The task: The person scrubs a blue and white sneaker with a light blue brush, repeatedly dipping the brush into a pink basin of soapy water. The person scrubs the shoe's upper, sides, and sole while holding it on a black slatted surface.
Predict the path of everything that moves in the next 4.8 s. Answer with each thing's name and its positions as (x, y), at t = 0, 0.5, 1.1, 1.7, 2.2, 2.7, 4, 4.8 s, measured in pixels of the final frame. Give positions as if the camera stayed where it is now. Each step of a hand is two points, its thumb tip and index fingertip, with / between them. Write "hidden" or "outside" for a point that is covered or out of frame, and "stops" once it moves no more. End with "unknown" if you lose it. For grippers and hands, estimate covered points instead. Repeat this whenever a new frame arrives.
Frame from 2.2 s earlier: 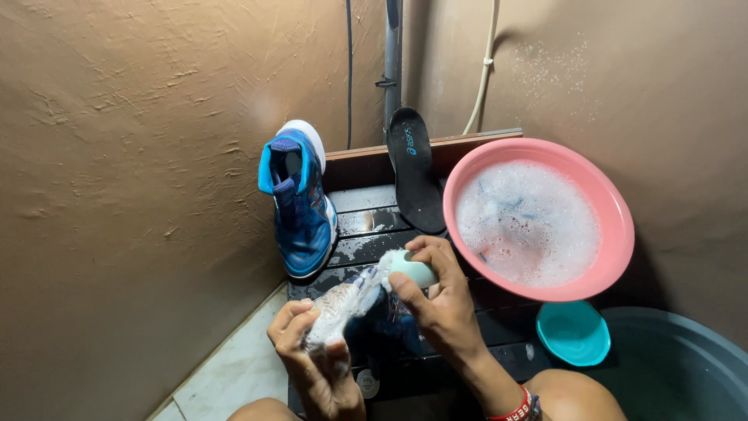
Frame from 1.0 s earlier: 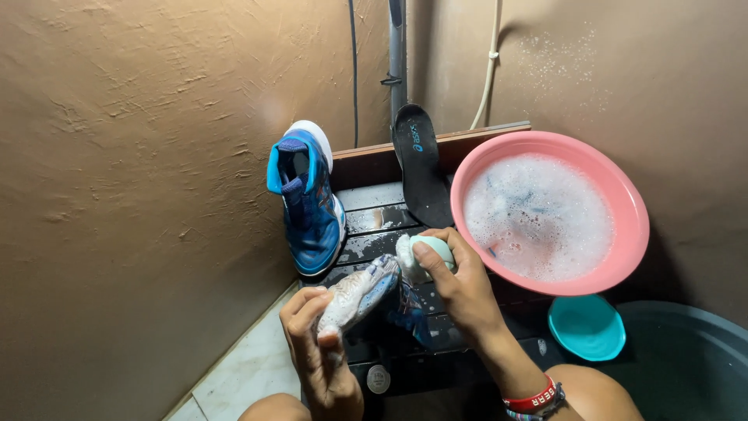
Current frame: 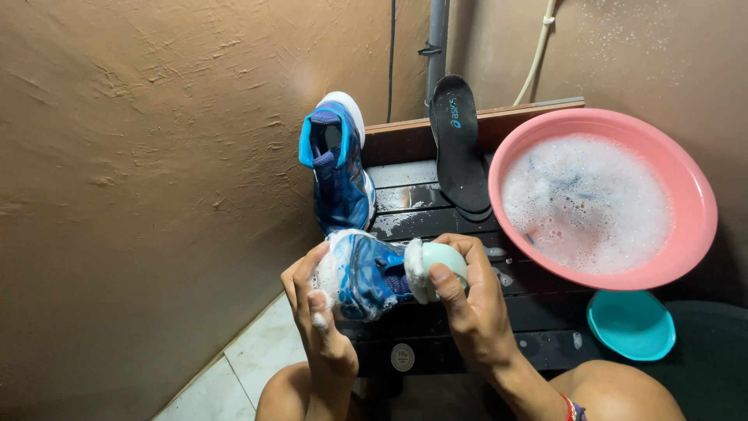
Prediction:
blue and white sneaker: (372, 276) (382, 282) (392, 288) (379, 293) (394, 294) (389, 292) (373, 275) (365, 280)
light blue scrub brush: (434, 268) (460, 241) (588, 190) (562, 222) (579, 197) (425, 253) (390, 284) (394, 274)
left hand: (309, 306)/(325, 251) (316, 310)/(328, 270) (324, 281)/(317, 262) (310, 272)/(310, 256) (320, 271)/(325, 254) (325, 278)/(328, 260) (336, 282)/(332, 263) (331, 285)/(326, 265)
right hand: (437, 269)/(435, 253) (468, 248)/(463, 242) (580, 191)/(588, 197) (554, 226)/(559, 230) (572, 198)/(589, 186) (416, 254)/(426, 249) (376, 304)/(405, 291) (385, 290)/(408, 278)

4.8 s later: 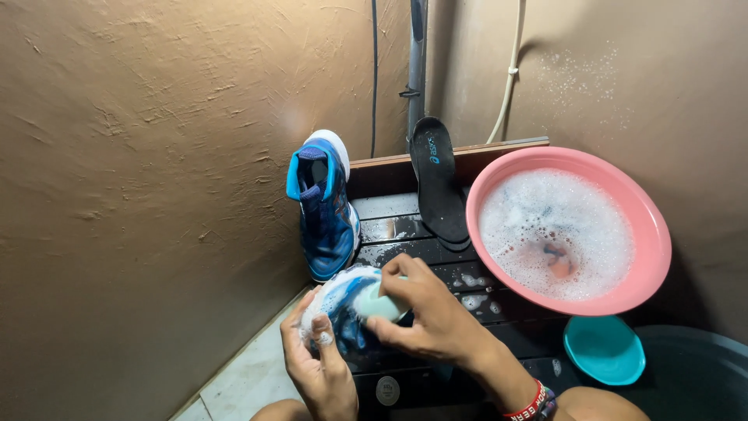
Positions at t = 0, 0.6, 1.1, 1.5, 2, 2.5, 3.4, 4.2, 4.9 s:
blue and white sneaker: (351, 311) (375, 316) (373, 317) (362, 317) (360, 315) (355, 312) (356, 311) (385, 311) (367, 313)
light blue scrub brush: (379, 304) (422, 289) (422, 289) (395, 303) (392, 297) (379, 310) (384, 311) (424, 272) (398, 303)
left hand: (317, 317)/(313, 297) (319, 320)/(312, 300) (318, 318)/(313, 300) (343, 316)/(318, 310) (340, 313)/(320, 307) (341, 315)/(320, 308) (339, 317)/(318, 310) (370, 337)/(347, 325) (361, 327)/(333, 323)
right hand: (371, 320)/(393, 308) (413, 296)/(433, 300) (411, 299)/(433, 301) (382, 321)/(405, 312) (380, 319)/(400, 312) (369, 340)/(388, 329) (376, 339)/(396, 326) (414, 280)/(428, 279) (387, 319)/(406, 312)

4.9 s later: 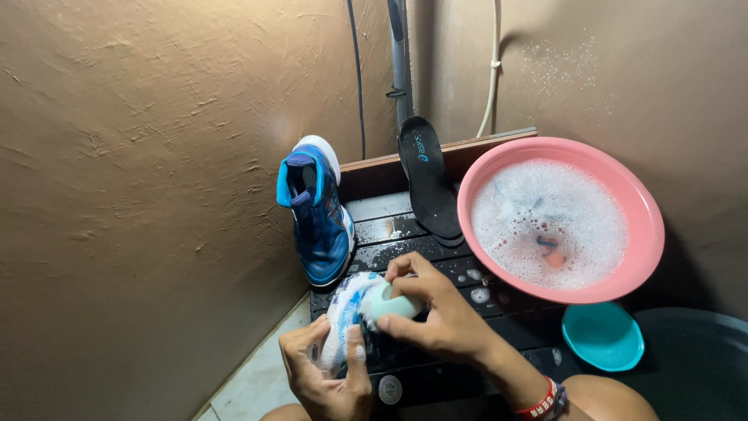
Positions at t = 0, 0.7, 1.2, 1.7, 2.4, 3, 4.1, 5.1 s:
blue and white sneaker: (360, 316) (371, 322) (376, 330) (384, 329) (374, 360) (376, 338) (396, 326) (393, 330)
light blue scrub brush: (390, 304) (405, 294) (404, 295) (415, 277) (400, 320) (409, 294) (439, 272) (420, 305)
left hand: (354, 330)/(327, 328) (357, 335)/(336, 329) (379, 345)/(353, 340) (392, 345)/(358, 338) (404, 356)/(352, 338) (398, 342)/(344, 327) (346, 361)/(345, 333) (370, 332)/(363, 315)
right hand: (379, 321)/(399, 313) (390, 311)/(408, 305) (394, 306)/(415, 300) (400, 288)/(410, 274) (381, 347)/(396, 322) (387, 312)/(414, 301) (423, 276)/(433, 272) (414, 315)/(426, 303)

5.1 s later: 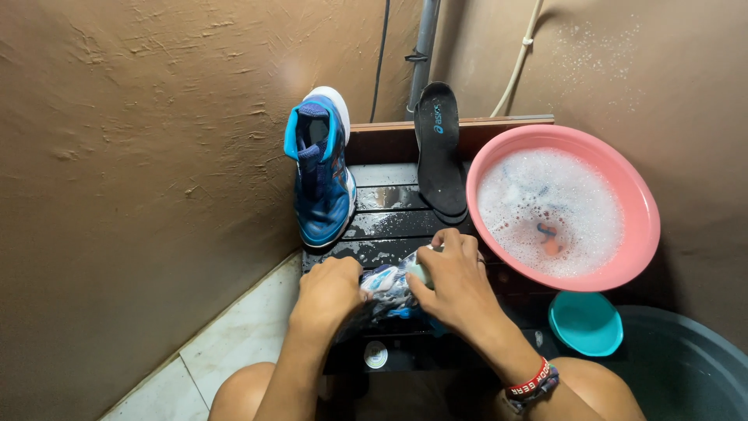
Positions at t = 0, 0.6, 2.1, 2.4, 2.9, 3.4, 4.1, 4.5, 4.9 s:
blue and white sneaker: (386, 295) (377, 292) (367, 297) (384, 293) (408, 288) (411, 286) (414, 286) (422, 282) (428, 292)
light blue scrub brush: (417, 272) (402, 282) (383, 267) (407, 250) (491, 205) (512, 191) (558, 206) (544, 208) (541, 209)
left hand: (362, 294)/(356, 277) (364, 293)/(359, 277) (357, 320)/(363, 297) (356, 319)/(360, 293) (392, 295)/(385, 253) (389, 283)/(387, 267) (390, 312)/(387, 274) (381, 301)/(392, 273) (405, 301)/(400, 281)
right hand: (410, 281)/(422, 272) (388, 295)/(401, 284) (365, 272)/(388, 261) (391, 255)/(418, 256) (490, 188)/(496, 214) (528, 169)/(533, 201) (551, 191)/(556, 212) (534, 198)/(538, 215) (531, 200)/(535, 214)

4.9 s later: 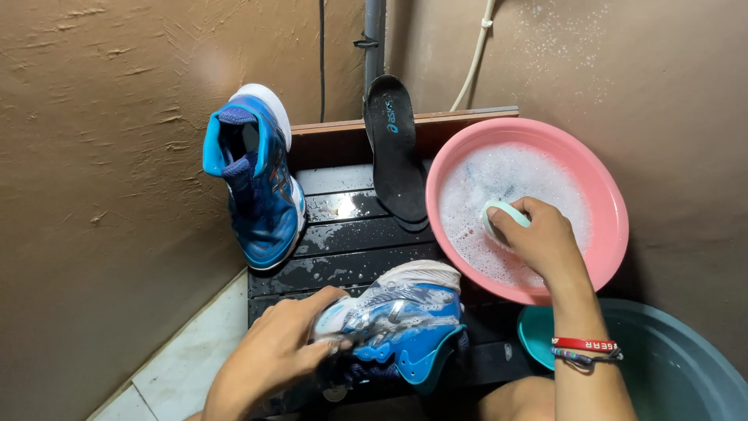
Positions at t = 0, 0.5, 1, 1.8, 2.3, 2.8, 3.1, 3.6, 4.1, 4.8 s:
blue and white sneaker: (383, 324) (369, 309) (360, 304) (364, 303) (364, 302) (363, 307) (356, 314) (361, 305) (351, 299) (346, 292)
light blue scrub brush: (504, 219) (497, 228) (487, 235) (484, 235) (481, 225) (376, 284) (359, 290) (393, 266) (374, 307) (401, 243)
left hand: (356, 340)/(352, 312) (312, 331)/(341, 290) (324, 322)/(329, 287) (345, 323)/(332, 288) (351, 312)/(331, 283) (342, 311)/(337, 281) (340, 311)/(338, 283) (347, 311)/(332, 294) (342, 312)/(331, 294) (331, 311)/(304, 291)
right hand: (492, 210)/(498, 223) (488, 226)/(501, 241) (479, 236)/(487, 227) (469, 230)/(474, 238) (468, 210)/(487, 238) (362, 291)/(383, 283) (343, 300)/(366, 291) (376, 262)/(402, 268) (355, 327)/(382, 312) (382, 242)/(409, 256)

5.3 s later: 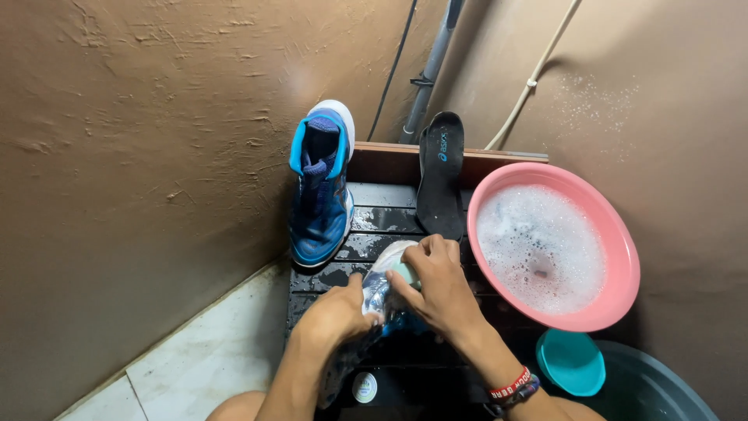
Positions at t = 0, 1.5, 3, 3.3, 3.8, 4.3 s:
blue and white sneaker: (376, 302) (392, 301) (393, 304) (392, 300) (395, 309) (400, 294)
light blue scrub brush: (403, 275) (402, 245) (393, 257) (397, 248) (396, 270) (414, 248)
left hand: (379, 317)/(358, 291) (388, 319)/(358, 294) (383, 319)/(368, 304) (387, 319)/(367, 304) (379, 318)/(368, 299) (410, 296)/(381, 254)
right hand: (388, 273)/(410, 270) (388, 251)/(405, 245) (374, 267)/(386, 248) (382, 249)/(397, 241) (384, 282)/(397, 273) (403, 251)/(414, 247)

